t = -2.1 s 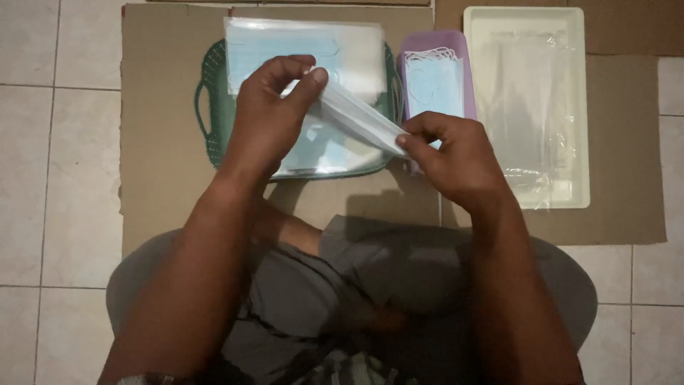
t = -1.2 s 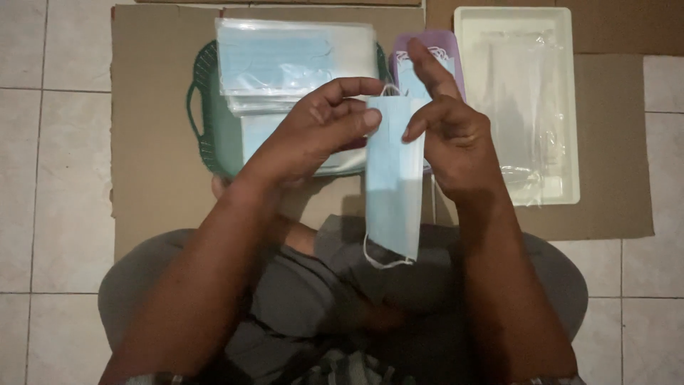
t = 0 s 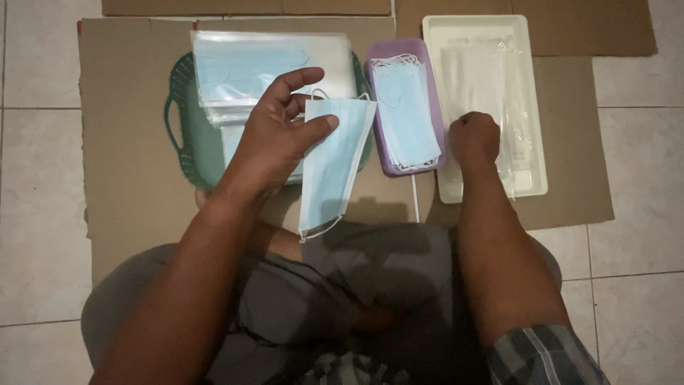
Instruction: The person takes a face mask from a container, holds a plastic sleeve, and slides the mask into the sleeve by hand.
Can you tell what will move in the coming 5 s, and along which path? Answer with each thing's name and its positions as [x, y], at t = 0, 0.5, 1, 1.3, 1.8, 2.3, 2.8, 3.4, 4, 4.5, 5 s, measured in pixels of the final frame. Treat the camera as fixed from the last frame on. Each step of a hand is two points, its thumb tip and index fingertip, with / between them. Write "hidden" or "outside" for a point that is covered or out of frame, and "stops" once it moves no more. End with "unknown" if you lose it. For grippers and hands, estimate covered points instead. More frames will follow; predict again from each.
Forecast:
light blue face mask: [333, 164] [339, 162] [357, 169] [363, 165] [371, 171] [355, 167] [370, 182] [394, 169] [393, 167] [383, 180] [383, 165]
clear plastic sleeve: [481, 112] [494, 93] [371, 119] [393, 104] [412, 112] [397, 115] [349, 136] [318, 116] [310, 59] [352, 109] [284, 74]
left hand: [333, 121]/[324, 77] [342, 121]/[329, 67] [350, 127]/[322, 42] [352, 145]/[360, 104] [360, 161]/[360, 157] [339, 125]/[326, 85] [325, 98]/[292, 63] [287, 77]/[273, 45] [299, 89]/[271, 71] [353, 157]/[360, 148] [284, 73]/[288, 84]
right hand: [465, 130]/[461, 141] [497, 98]/[494, 62] [371, 136]/[356, 125] [376, 125]/[364, 139] [375, 127]/[365, 121] [366, 130]/[359, 119] [387, 158]/[373, 143] [397, 146]/[407, 158] [392, 130]/[367, 105] [389, 157]/[380, 139] [391, 134]/[387, 131]

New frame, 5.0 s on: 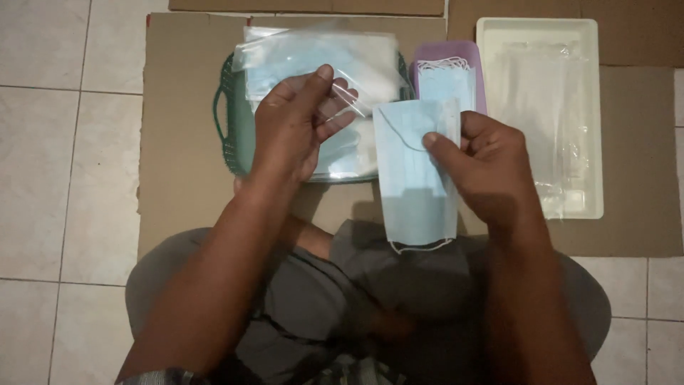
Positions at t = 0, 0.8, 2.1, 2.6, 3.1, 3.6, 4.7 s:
light blue face mask: [418, 171] [423, 164] [407, 163] [414, 172] [414, 169] [407, 171] [374, 151]
clear plastic sleeve: [326, 73] [329, 72] [362, 82] [367, 88] [370, 90] [375, 98] [357, 103]
left hand: [327, 71]/[330, 82] [330, 77]/[337, 80] [374, 105]/[364, 82] [383, 117]/[374, 79] [386, 132]/[381, 77] [388, 127]/[382, 74] [348, 107]/[323, 35]
right hand: [429, 139]/[425, 136] [441, 134]/[442, 142] [416, 133]/[411, 123] [416, 135]/[414, 120] [421, 128]/[408, 117] [406, 135]/[402, 118] [394, 140]/[402, 148]

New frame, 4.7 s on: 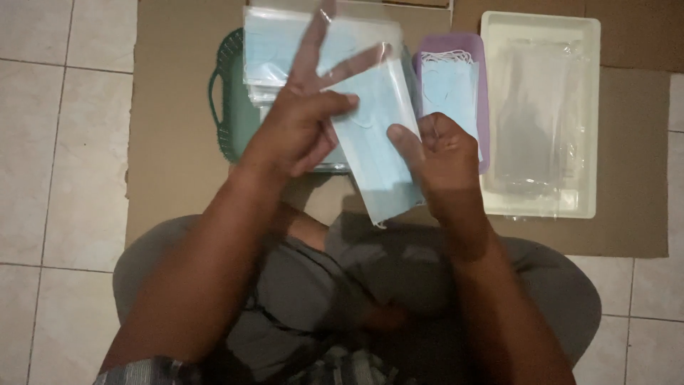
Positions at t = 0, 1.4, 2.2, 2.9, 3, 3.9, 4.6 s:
light blue face mask: [376, 141] [375, 119] [361, 83] [356, 67] [361, 70] [368, 73] [373, 70]
clear plastic sleeve: [361, 91] [368, 95] [348, 59] [351, 55] [356, 58] [367, 68] [373, 72]
left hand: [353, 93]/[329, 17] [368, 120]/[353, 32] [366, 118]/[362, 61] [376, 101]/[363, 76] [376, 109]/[366, 76] [378, 106]/[370, 83] [388, 115]/[395, 106]
right hand: [397, 131]/[404, 140] [428, 225]/[419, 199] [415, 123]/[418, 141] [413, 138]/[413, 133] [414, 138]/[409, 132] [407, 136]/[405, 145] [401, 147]/[395, 118]

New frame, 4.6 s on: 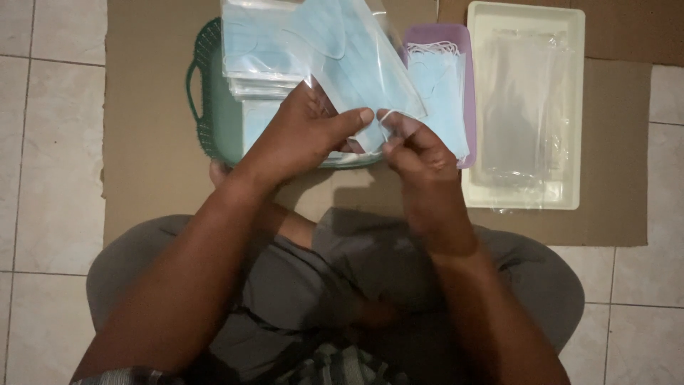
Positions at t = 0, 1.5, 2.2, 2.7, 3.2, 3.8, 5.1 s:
light blue face mask: [357, 64] [325, 68] [353, 54] [340, 71] [350, 75] [347, 73] [341, 65]
clear plastic sleeve: [357, 66] [331, 78] [359, 80] [346, 93] [357, 97] [354, 95] [351, 91]
left hand: [373, 112]/[380, 102] [346, 107]/[342, 86] [367, 138]/[369, 126] [342, 77]/[351, 69] [347, 94]/[360, 84] [342, 85]/[355, 87] [357, 100]/[361, 103]
right hand: [387, 145]/[381, 114] [372, 157]/[374, 119] [364, 158]/[368, 119] [352, 163]/[353, 129] [356, 170]/[350, 131] [358, 157]/[353, 126] [349, 164]/[357, 126]

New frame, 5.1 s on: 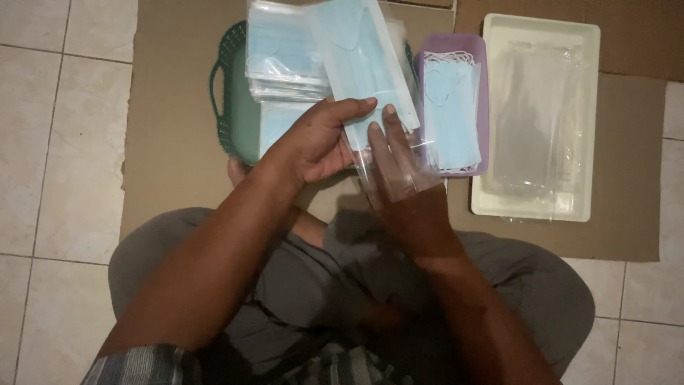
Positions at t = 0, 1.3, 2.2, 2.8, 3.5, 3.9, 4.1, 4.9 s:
light blue face mask: [361, 68] [397, 144] [367, 117] [385, 115] [402, 154] [397, 146] [399, 139] [401, 125]
clear plastic sleeve: [370, 94] [394, 158] [357, 113] [379, 123] [402, 162] [397, 156] [396, 139] [382, 126]
left hand: [375, 103]/[378, 105] [397, 97]/[401, 93] [347, 74]/[336, 78] [370, 94]/[370, 94] [394, 106]/[393, 99] [375, 87]/[372, 83] [390, 110]/[384, 27] [343, 91]/[338, 101]
right hand: [364, 164]/[374, 128] [419, 100]/[422, 103] [426, 135]/[421, 135] [471, 101]/[533, 55] [425, 114]/[430, 112] [432, 114]/[428, 118] [415, 128]/[412, 130] [470, 109]/[471, 99]

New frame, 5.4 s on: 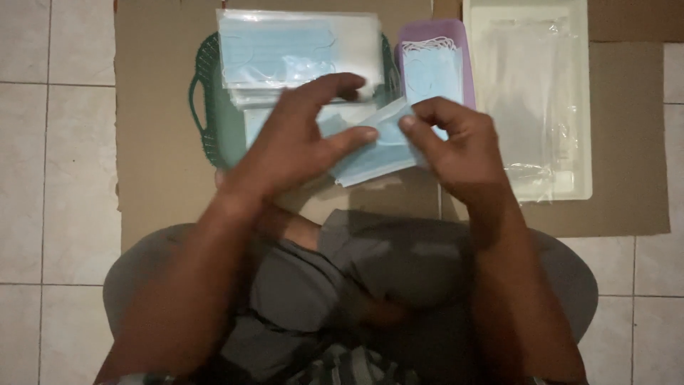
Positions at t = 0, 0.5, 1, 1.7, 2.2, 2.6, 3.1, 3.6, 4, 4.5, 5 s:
light blue face mask: [376, 150] [363, 134] [364, 163] [348, 74] [354, 119] [375, 152] [374, 145] [371, 139] [352, 128] [376, 135] [369, 133]
clear plastic sleeve: [366, 154] [360, 141] [365, 171] [344, 71] [354, 119] [375, 154] [374, 148] [371, 139] [347, 127] [376, 135] [368, 138]
left hand: [374, 133]/[367, 78] [344, 84]/[337, 96] [368, 113]/[372, 106] [284, 38]/[237, 25] [338, 86]/[350, 88] [381, 114]/[392, 123] [367, 103]/[376, 100] [362, 106]/[349, 63] [319, 79]/[317, 86] [346, 139]/[366, 132] [367, 118]/[358, 107]
right hand: [405, 121]/[401, 130] [410, 114]/[408, 125] [370, 132]/[367, 137] [403, 125]/[391, 120] [387, 116]/[413, 74] [410, 101]/[399, 106] [392, 116]/[401, 115] [392, 117]/[393, 118] [412, 127]/[407, 124] [396, 135]/[392, 129] [417, 99]/[416, 101]

